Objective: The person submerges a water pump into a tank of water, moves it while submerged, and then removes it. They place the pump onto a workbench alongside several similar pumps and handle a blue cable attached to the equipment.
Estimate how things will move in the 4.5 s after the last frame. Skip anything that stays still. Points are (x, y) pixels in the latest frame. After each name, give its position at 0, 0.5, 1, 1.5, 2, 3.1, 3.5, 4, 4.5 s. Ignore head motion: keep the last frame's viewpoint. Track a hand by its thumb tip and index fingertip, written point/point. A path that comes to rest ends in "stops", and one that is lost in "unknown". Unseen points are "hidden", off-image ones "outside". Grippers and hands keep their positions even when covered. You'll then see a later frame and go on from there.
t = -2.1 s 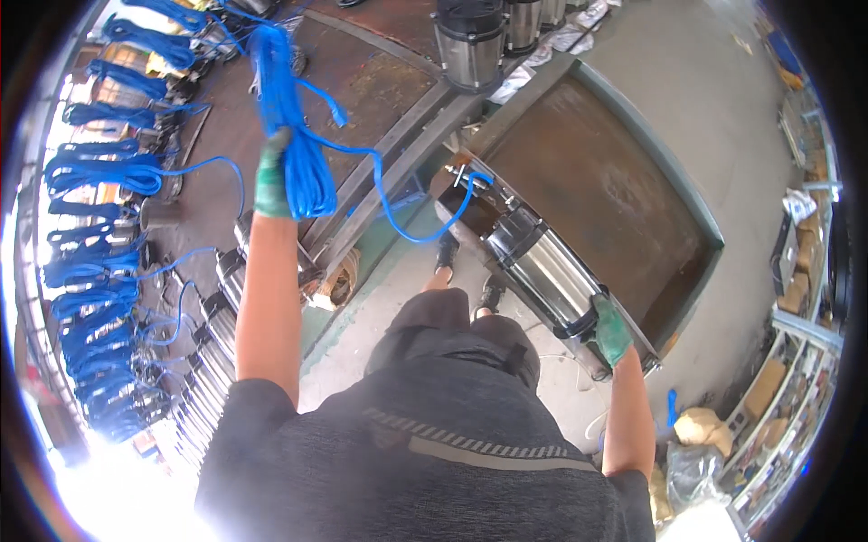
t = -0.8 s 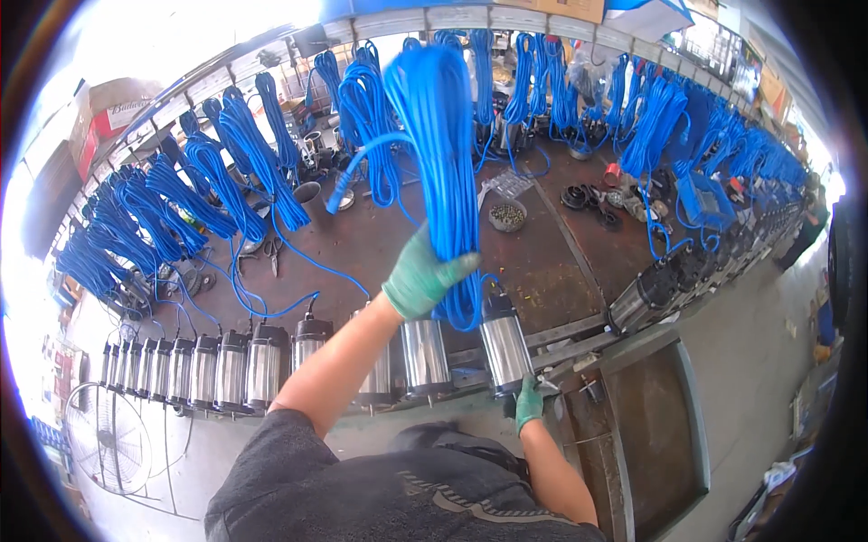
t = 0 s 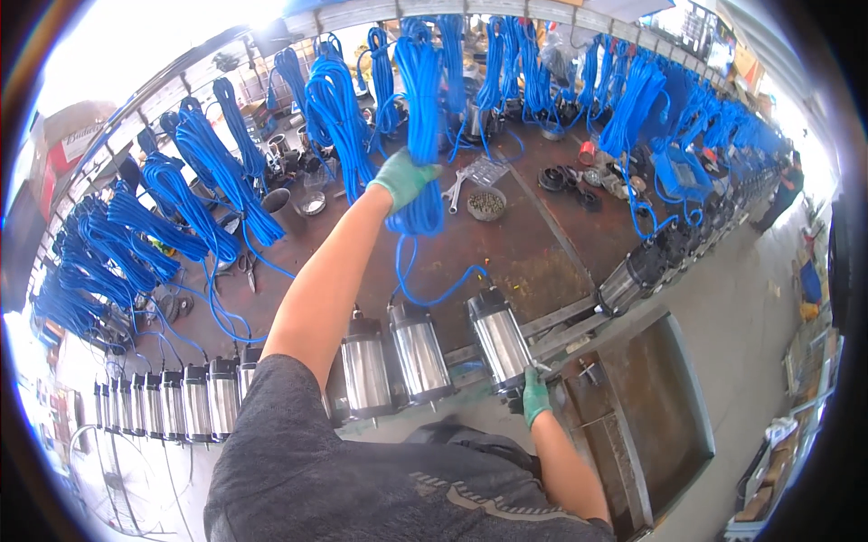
steel water pump with black cap: (499, 339) (498, 332) (498, 332) (498, 333) (487, 338) (482, 334) (483, 314) stops
coiled blue cable: (420, 129) (398, 112) (392, 114) (388, 118) (407, 149) (412, 154) (393, 135) (412, 118) (402, 120)
left hand: (436, 167)/(419, 154) (423, 147)/(407, 134) (425, 152)/(405, 143) (418, 155)/(396, 144) (433, 159)/(409, 147) (434, 160)/(410, 148) (417, 160)/(392, 145) (445, 200)/(433, 172) (616, 370)/(610, 363)
right hand: (530, 364)/(516, 378) (550, 370)/(524, 383) (545, 354)/(525, 368) (541, 351)/(517, 364) (518, 367)/(515, 370) (480, 371)/(522, 365) (527, 424)/(541, 415) (623, 489)/(625, 486) (646, 477)/(642, 482)

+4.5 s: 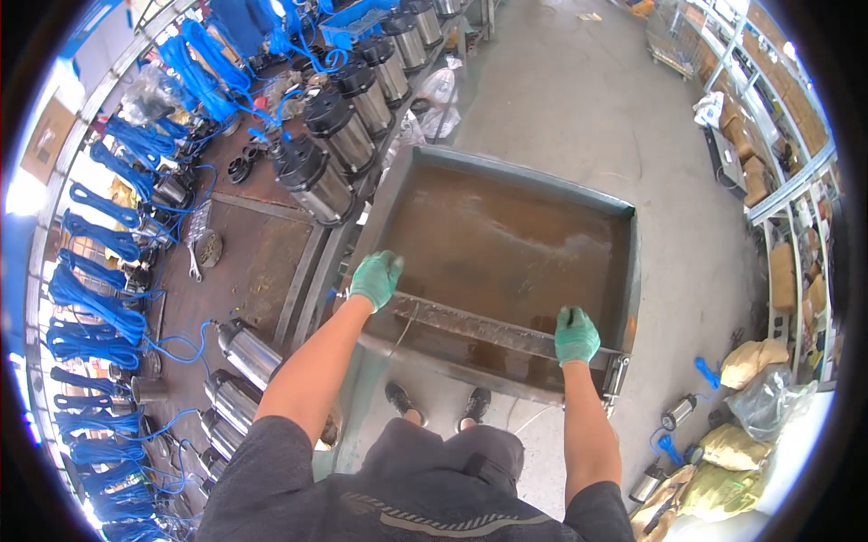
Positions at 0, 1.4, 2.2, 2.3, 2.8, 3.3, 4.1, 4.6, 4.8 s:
metal water tank cart: (502, 264) (512, 189) (514, 152) (515, 151) (521, 148) (519, 146) (531, 166) (519, 141) (519, 141)
steel water pump with black cap: (315, 180) (315, 180) (315, 180) (315, 180) (315, 180) (315, 180) (317, 197) (349, 179) (379, 155)
left hand: (399, 262)/(392, 260) (447, 179)/(435, 188) (464, 137)/(454, 149) (465, 136)/(456, 149) (466, 140)/(458, 150) (466, 137)/(458, 148) (255, 154)/(270, 167) (301, 130)/(316, 158) (321, 95)/(337, 128)
right hand: (564, 311)/(569, 316) (588, 210)/(593, 222) (596, 171)/(600, 181) (598, 169)/(602, 180) (595, 171)/(599, 184) (597, 174)/(601, 188) (599, 177)/(606, 185) (516, 179)/(520, 176) (458, 189)/(453, 200)

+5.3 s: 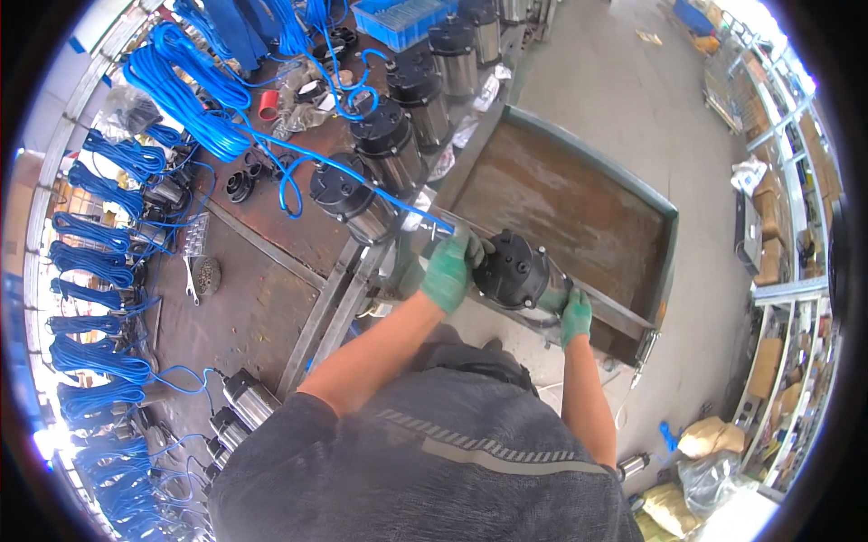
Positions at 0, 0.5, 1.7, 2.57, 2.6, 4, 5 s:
steel water pump with black cap: (526, 280) (531, 273) (542, 276) (516, 274) (518, 276) (525, 288) (499, 271)
coiled blue cable: (187, 108) (187, 108) (128, 253) (299, 269) stops
left hand: (461, 217)/(470, 248) (441, 228)/(441, 229) (134, 293)/(153, 231) (450, 242)/(449, 232) (449, 238)/(450, 234) (477, 303)/(470, 300) (489, 276)/(462, 243)
right hand: (573, 286)/(567, 283) (578, 284)/(572, 282) (585, 284)/(580, 281) (575, 286)/(570, 285) (576, 286)/(570, 285) (586, 294)/(589, 298) (626, 357)/(636, 353)

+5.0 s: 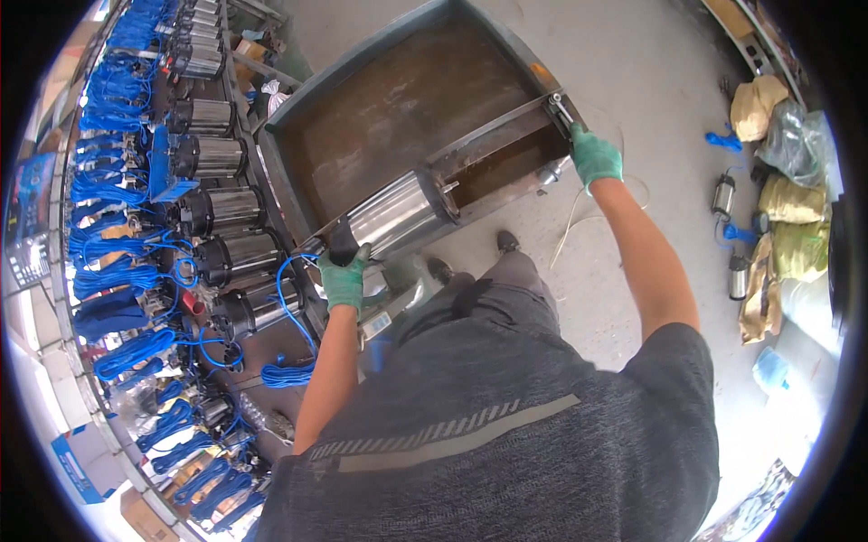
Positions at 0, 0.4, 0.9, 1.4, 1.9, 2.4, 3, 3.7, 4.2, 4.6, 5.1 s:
small metal fitting tool: hidden (533, 142) (467, 159) (462, 162) (452, 162) (453, 161) (445, 162) (458, 170) (449, 162) (452, 168) (452, 168)
right hand: (572, 146)/(578, 130) (542, 158)/(535, 150) (468, 166)/(462, 155) (466, 164)/(459, 154) (457, 152)/(461, 159) (459, 154)/(466, 171) (453, 159)/(451, 159) (473, 175)/(462, 155) (457, 165)/(462, 158) (475, 172)/(457, 159) (453, 156)/(454, 162)

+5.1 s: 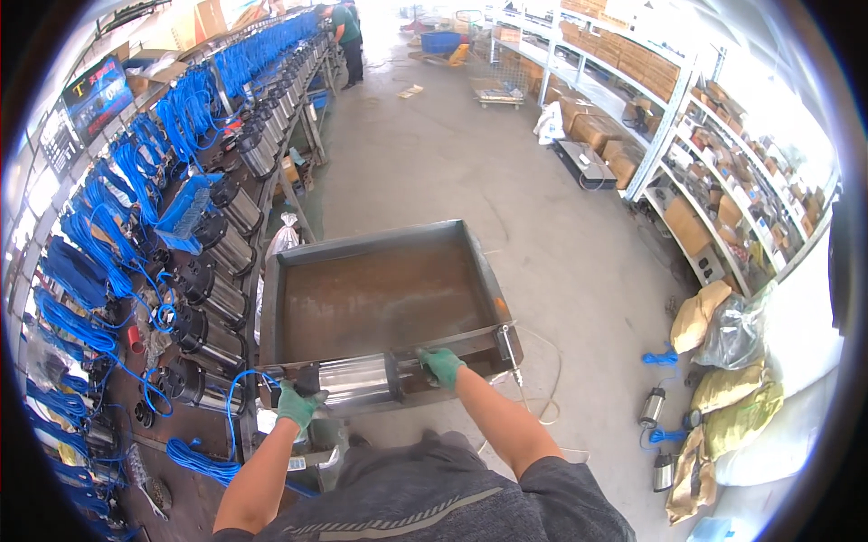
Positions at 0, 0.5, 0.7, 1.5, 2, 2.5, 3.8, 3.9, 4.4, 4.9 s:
metal air nozzle with hose: (507, 346) (507, 346) (507, 346) (507, 346) (507, 346) (515, 344) (450, 370) stops
right hand: (416, 352)/(414, 357) (424, 366)/(422, 351) (418, 359)/(420, 352) (423, 353)/(426, 367) (431, 345)/(432, 361) (536, 351)/(546, 351) (449, 353)/(445, 356) stops

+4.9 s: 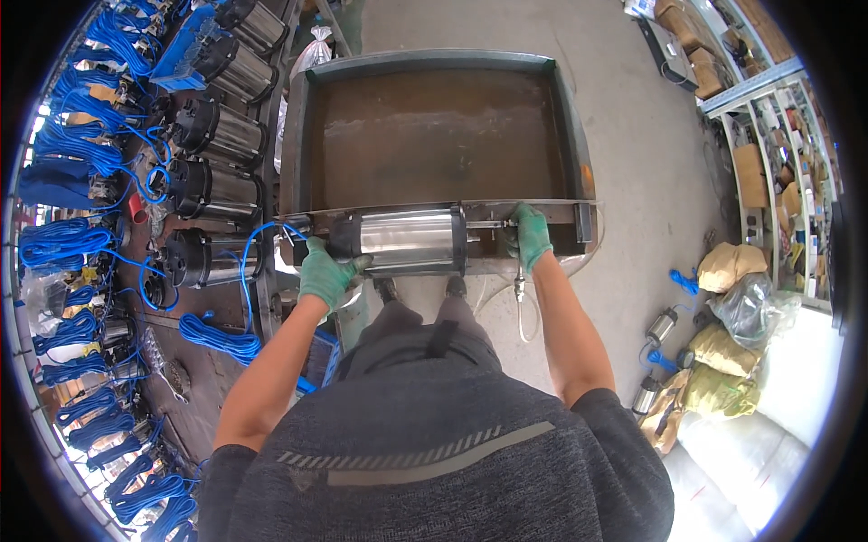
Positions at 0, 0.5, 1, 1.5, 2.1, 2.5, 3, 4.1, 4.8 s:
metal air nozzle with hose: (519, 240) (520, 238) (583, 221) (594, 212) (573, 228) stops
metal T-handle socket wrench: hidden hidden hidden (294, 236) (301, 237) (306, 238) (308, 250) (324, 244) (331, 243)
left hand: (369, 260)/(328, 245) (370, 257)/(328, 237) (370, 258)/(325, 235) (380, 255)/(334, 237) (308, 244)/(306, 222) (307, 241)/(307, 232) (300, 246)/(305, 240) (330, 251)/(333, 229) (333, 254)/(334, 234)
right hand: (516, 214)/(514, 218) (520, 212)/(514, 217) (597, 219)/(602, 215) (590, 201)/(600, 204) (443, 206)/(454, 193) stops

